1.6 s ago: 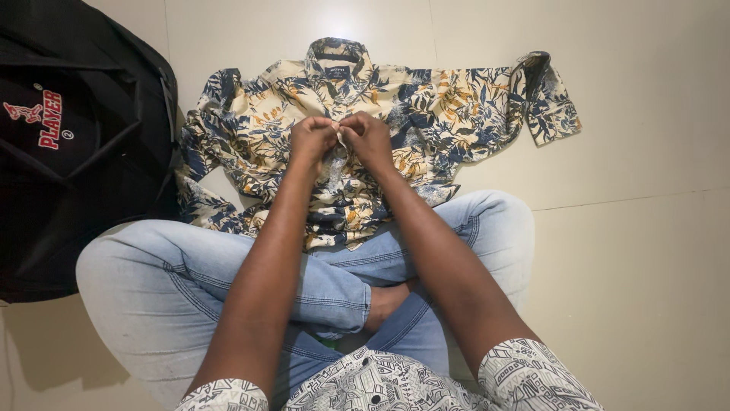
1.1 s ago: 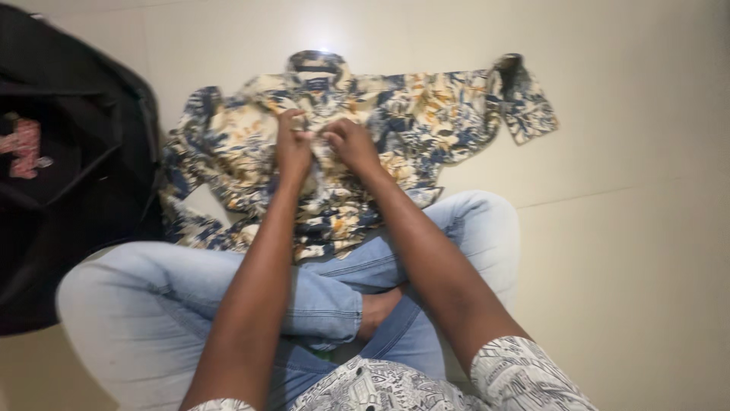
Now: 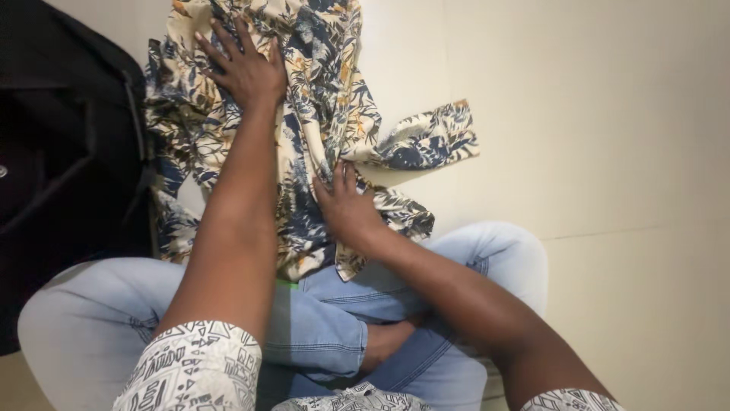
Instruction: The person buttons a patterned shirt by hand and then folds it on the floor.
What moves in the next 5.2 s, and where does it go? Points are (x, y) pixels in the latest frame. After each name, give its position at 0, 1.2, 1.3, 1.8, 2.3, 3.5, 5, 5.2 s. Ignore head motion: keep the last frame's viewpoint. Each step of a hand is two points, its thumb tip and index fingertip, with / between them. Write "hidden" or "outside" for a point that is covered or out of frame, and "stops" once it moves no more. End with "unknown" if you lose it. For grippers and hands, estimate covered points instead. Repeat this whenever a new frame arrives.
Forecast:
cream and navy leaf-patterned shirt: (294, 120) (333, 126) (327, 127) (279, 307) (350, 81) (347, 99) (370, 128) (373, 135)
left hand: (274, 40)/(234, 14) (208, 146)/(205, 133) (185, 134)/(186, 121) (79, 226)/(119, 196) (281, 128)/(259, 80) (270, 181)/(251, 168) (297, 220)/(274, 189) (304, 177)/(279, 172)
right hand: (336, 210)/(321, 169) (391, 209)/(383, 179) (431, 190)/(421, 163) (401, 378)/(387, 357) (463, 143)/(477, 122) (469, 147)/(477, 148) (476, 202)/(485, 173) (438, 178)/(450, 163)

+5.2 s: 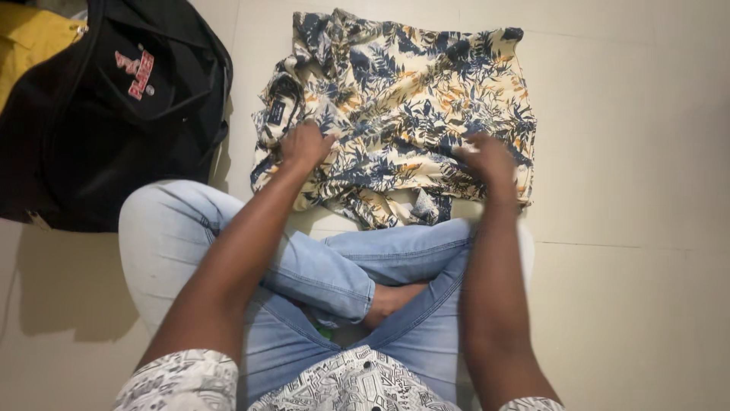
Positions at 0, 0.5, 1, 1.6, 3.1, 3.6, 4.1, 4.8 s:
cream and navy leaf-patterned shirt: (401, 112) (400, 104) (394, 95) (394, 104) (395, 108) (421, 95) (428, 103) (426, 103)
left hand: (333, 143)/(309, 136) (280, 8)/(269, 4) (262, 60)/(246, 29) (287, 132)/(277, 101) unknown
right hand: (457, 158)/(468, 148) (469, 125)/(476, 114) (499, 134)/(519, 118) (514, 175)/(522, 172) (538, 81)/(556, 80) (554, 82)/(563, 82) (537, 81)/(541, 77) (540, 83)/(542, 78)

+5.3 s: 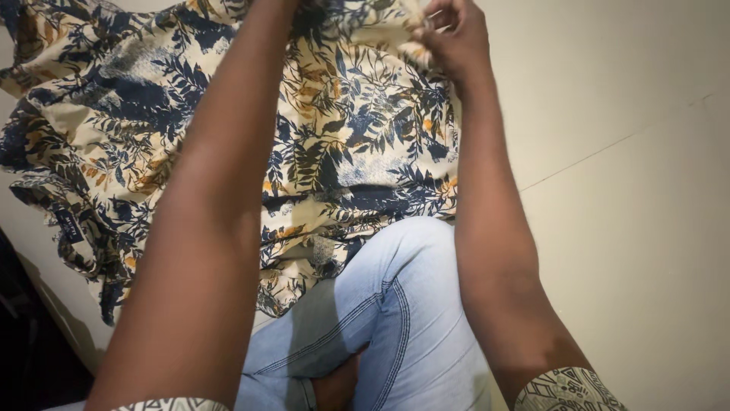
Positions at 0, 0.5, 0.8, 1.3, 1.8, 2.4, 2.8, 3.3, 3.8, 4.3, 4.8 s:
cream and navy leaf-patterned shirt: (279, 131) (258, 147) (235, 152) (225, 97) (197, 145) (191, 207) (170, 241) (233, 227) (267, 185) (222, 196) (197, 157)
right hand: (420, 33)/(431, 14) (433, 20)/(445, 16) (398, 82)/(415, 55) (339, 26)/outside (355, 195)/(356, 186) (378, 193)/(373, 194) (411, 212)/(402, 213) (383, 236)/(386, 223) (358, 202)/(371, 161) (339, 159)/(359, 135) (291, 82)/(318, 25)

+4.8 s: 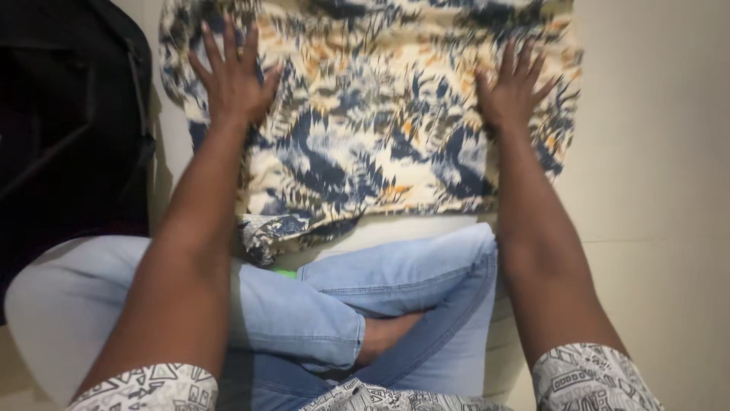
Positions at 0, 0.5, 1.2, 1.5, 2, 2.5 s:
cream and navy leaf-patterned shirt: (382, 97) (391, 58) (385, 108) (382, 111) (382, 86) (369, 80)
right hand: (476, 71)/(511, 41) (503, 36)/(532, 10) (350, 202)/(352, 187) (328, 238)/(329, 237) (405, 186)/(402, 169) (482, 157)/(485, 153)

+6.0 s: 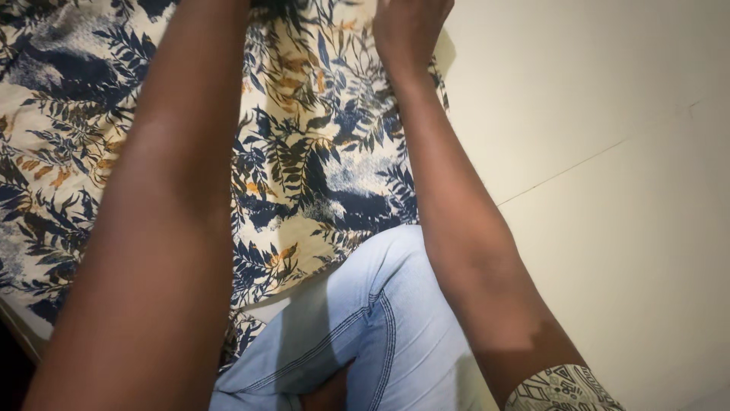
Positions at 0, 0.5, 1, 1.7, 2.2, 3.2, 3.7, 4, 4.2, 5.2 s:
cream and navy leaf-patterned shirt: hidden (270, 113) (244, 127) (176, 175) (199, 219) (219, 223) (200, 225) (183, 222) (159, 211) (181, 240)

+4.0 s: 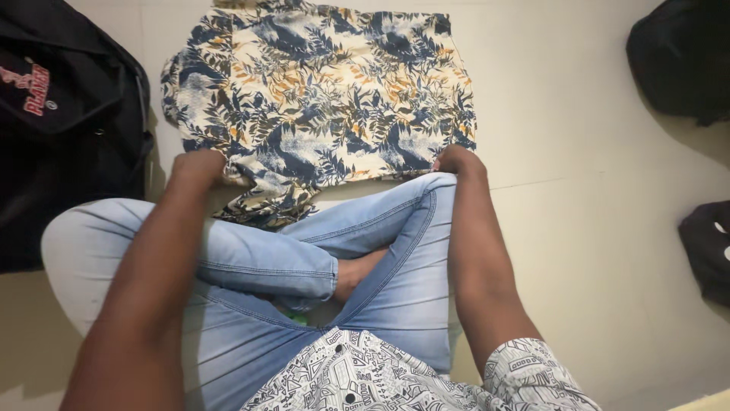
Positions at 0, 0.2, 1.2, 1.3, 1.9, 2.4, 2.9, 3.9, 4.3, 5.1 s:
cream and navy leaf-patterned shirt: (328, 97) (326, 81) (339, 91) (334, 89) (316, 76) (317, 78) (307, 78) (329, 76) (328, 74) (335, 110)
left hand: (228, 179)/(218, 170) (207, 155)/(204, 143) (215, 124)/(210, 124) (211, 115)/(208, 118) (182, 114)/(182, 112) (192, 106)/(186, 113) (185, 99)/(173, 106) (249, 97)/(235, 88) (288, 115)/(263, 85) (291, 162)/(250, 126)
right hand: (440, 171)/(441, 166) (456, 144)/(456, 144) (315, 205)/(288, 192) (344, 125)/(330, 120) (493, 82)/(489, 81) (455, 96)/(468, 95) (455, 92)/(465, 97) (423, 90)/(426, 78) (392, 102)/(403, 69) (431, 139)/(450, 123)

